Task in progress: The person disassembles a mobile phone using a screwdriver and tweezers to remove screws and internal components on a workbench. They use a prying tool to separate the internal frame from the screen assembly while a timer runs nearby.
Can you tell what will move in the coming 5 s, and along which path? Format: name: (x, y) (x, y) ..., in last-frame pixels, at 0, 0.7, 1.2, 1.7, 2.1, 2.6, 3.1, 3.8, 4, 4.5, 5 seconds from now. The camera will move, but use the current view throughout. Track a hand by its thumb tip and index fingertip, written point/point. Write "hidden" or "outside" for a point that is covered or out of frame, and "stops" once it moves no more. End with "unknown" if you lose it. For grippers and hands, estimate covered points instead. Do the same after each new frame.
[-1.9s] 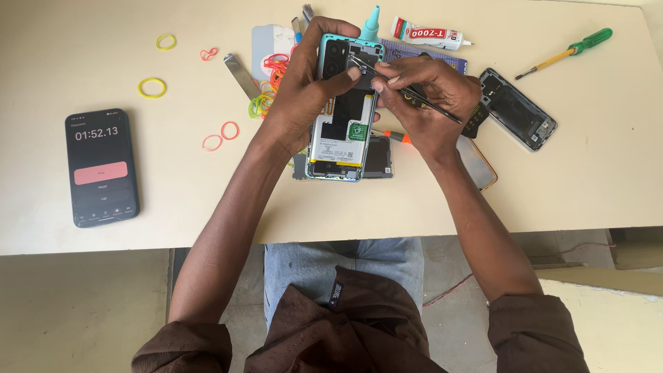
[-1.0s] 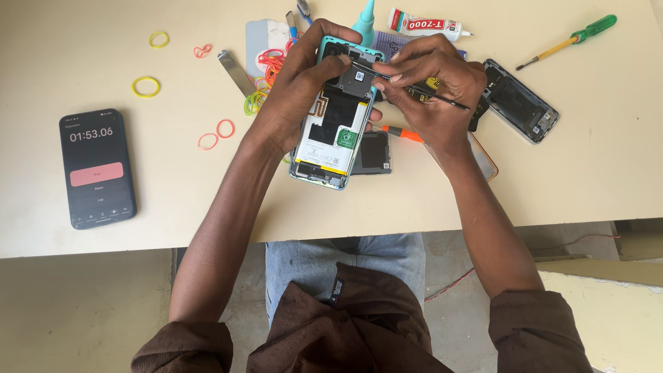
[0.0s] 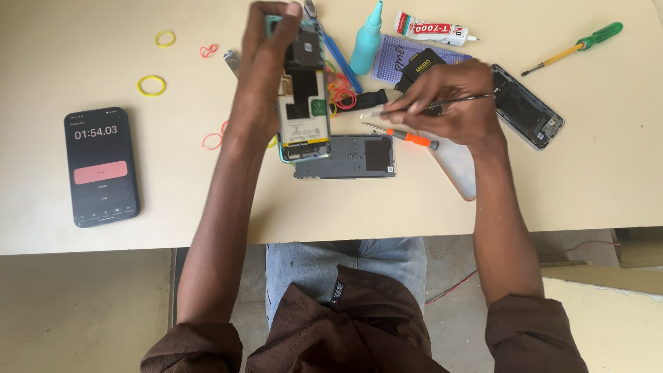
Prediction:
opened teal smartphone: (301, 90) (316, 96) (329, 92) (355, 116) (350, 111) (351, 113) (357, 112) (364, 119) (362, 118) (364, 124) (364, 124)
black tweezers: (430, 105) (410, 128) (438, 78) (425, 83) (415, 87) hidden hidden hidden hidden hidden hidden
orange-handled screwdriver: (404, 136) (404, 136) (404, 136) (404, 136) (431, 161) (438, 53) (423, 68) (430, 71) (412, 88) stops
left hand: (295, 9)/(292, 16) (323, 27)/(316, 28) (340, 53)/(352, 19) (355, 73)/(385, 42) (351, 81)/(376, 33) (369, 73)/(375, 44) (379, 77)/(384, 42) (387, 83)/(394, 51) (383, 84)/(393, 48) (386, 94)/(395, 62) (388, 95)/(398, 56)
right hand: (396, 114)/(419, 112) (386, 145)/(387, 139) (405, 96)/(408, 86) (408, 90)/(415, 86) (413, 181)/(416, 151) (415, 74)/(403, 69) (389, 90)/(391, 84) (399, 85)/(397, 90) (413, 73)/(410, 97) (425, 65)/(406, 84) (417, 61)/(399, 67)

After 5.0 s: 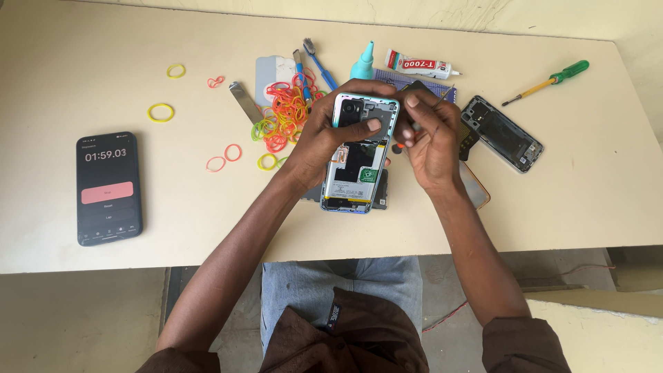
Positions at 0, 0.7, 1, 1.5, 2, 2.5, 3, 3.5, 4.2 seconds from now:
opened teal smartphone: (359, 153) (346, 144) (346, 145) (342, 151) (331, 146) stops
orange-handled screwdriver: (407, 139) (407, 113) (397, 115) (382, 103) (389, 99) (382, 98) (387, 101) (382, 99) (416, 91)
left hand: (382, 127)/(391, 92) (359, 99)/(359, 94) (360, 100)/(360, 94) (358, 143)/(364, 98) (308, 75)/(351, 91) (317, 74)/(354, 93) (316, 74)/(352, 90) (316, 73)/(350, 91) (309, 70)/(345, 80)
right hand: (409, 96)/(392, 100) (404, 112)/(399, 113) (402, 115)/(390, 113) (404, 101)/(404, 97) (388, 104)/(382, 64) (386, 92)/(377, 78) (380, 108)/(379, 76) (385, 99)/(380, 85) (413, 102)/(409, 81)

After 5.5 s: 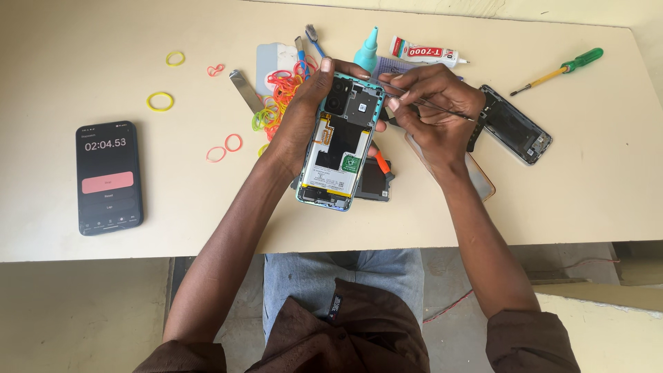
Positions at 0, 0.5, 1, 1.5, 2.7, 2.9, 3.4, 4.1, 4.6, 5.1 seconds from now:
opened teal smartphone: (340, 142) (340, 145) (338, 149) (339, 150) (302, 131) (299, 149) (312, 141) (333, 141) stops
black tweezers: (427, 102) (428, 99) (425, 99) (421, 104) (394, 143) (406, 133) (417, 97) (426, 88) (386, 143) (374, 151)
left hand: (323, 56)/(364, 77) (328, 58)/(367, 82) (334, 63)/(368, 83) (350, 75)/(369, 87) (327, 68)/(325, 78) (351, 108)/(346, 109) (306, 43)/(342, 82) (305, 49)/(348, 72) (299, 46)/(357, 79) (303, 48)/(356, 78)
right hand: (391, 100)/(402, 97) (395, 100)/(408, 96) (397, 98)/(411, 98) (395, 101)/(410, 101) (382, 156)/(387, 153) (383, 149)/(401, 142) (400, 109)/(401, 98) (417, 84)/(443, 67) (366, 138)/(371, 134) (357, 151)/(358, 148)

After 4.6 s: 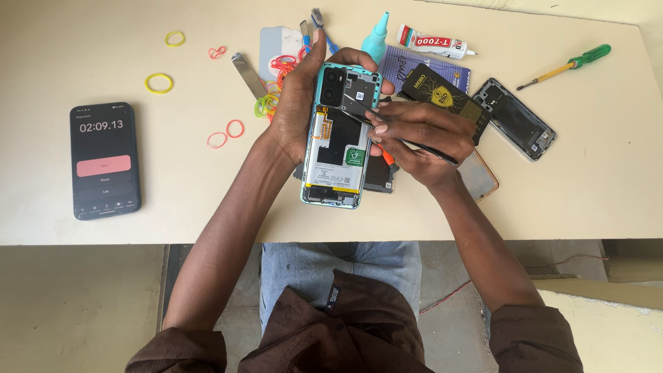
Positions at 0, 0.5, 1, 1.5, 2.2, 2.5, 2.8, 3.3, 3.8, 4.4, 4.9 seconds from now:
opened teal smartphone: (342, 136) (341, 136) (339, 139) (341, 129) (344, 122) (375, 86) (377, 89) (375, 91) stops
black tweezers: (401, 136) (387, 143) (385, 148) (436, 83) (412, 87) stops
left hand: (311, 31)/(369, 68) (315, 34)/(368, 68) (318, 31)/(371, 67) (293, 20)/(372, 59) (267, 26)/(363, 49) (338, 60)/(355, 42) (346, 64)/(355, 50) (331, 54)/(353, 55) (340, 65)/(351, 46) (336, 74)/(356, 47) (342, 73)/(355, 47)
right hand: (374, 131)/(381, 126) (365, 143)/(367, 140) (370, 145)/(371, 144) (430, 87)/(428, 74) (369, 146)/(354, 122) (376, 130)/(373, 89) (375, 133)/(374, 89) (377, 133)/(375, 95) (372, 137)/(370, 94) (375, 135)/(372, 97) (375, 139)/(375, 90)

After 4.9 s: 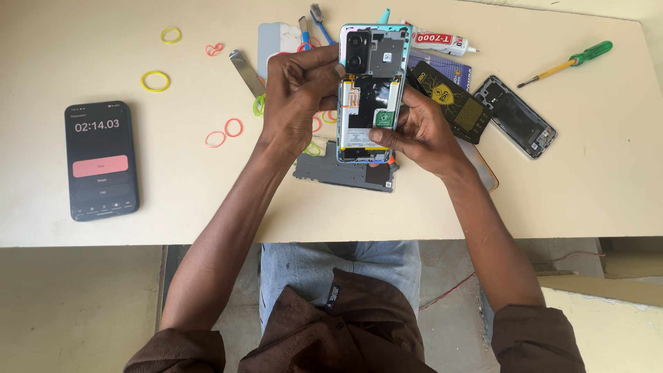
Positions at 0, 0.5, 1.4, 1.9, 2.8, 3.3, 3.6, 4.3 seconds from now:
opened teal smartphone: (373, 94) (371, 94) (369, 94) (370, 96) (369, 103) (366, 108) (372, 106) (365, 110)
left hand: (340, 71)/(353, 46) (335, 63)/(350, 53) (337, 62)/(349, 48) (336, 57)/(354, 46) (322, 53)/(346, 54) (334, 62)/(344, 56) (328, 49)/(352, 56) (336, 65)/(344, 57)
right hand: (373, 138)/(373, 89) (371, 136)/(371, 95) (369, 137)/(368, 99) (369, 137)/(368, 100) (372, 141)/(367, 104) (367, 147)/(364, 113) (371, 143)/(367, 107) (365, 149)/(363, 113)

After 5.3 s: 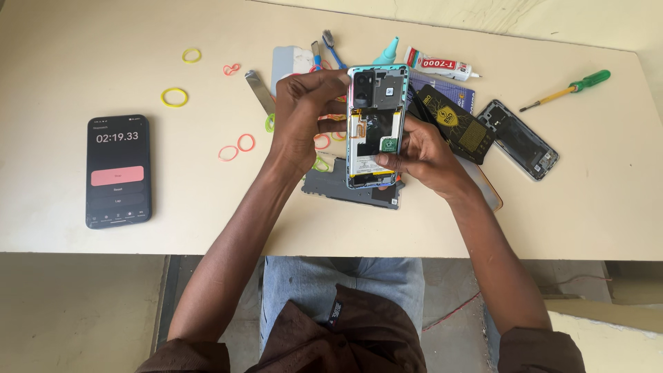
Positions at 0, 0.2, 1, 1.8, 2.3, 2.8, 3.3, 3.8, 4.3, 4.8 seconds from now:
opened teal smartphone: (376, 126) (376, 128) (375, 131) (371, 138) (374, 132) (369, 138) (374, 130) (368, 136) (376, 128) (381, 124)
left hand: (341, 84)/(354, 82) (335, 72)/(353, 81) (331, 72)/(353, 82) (342, 77)/(349, 84) (335, 68)/(350, 82) (343, 81)/(344, 92) (335, 72)/(347, 83) (336, 84)/(341, 94) (337, 79)/(352, 88) (347, 102)/(360, 68)

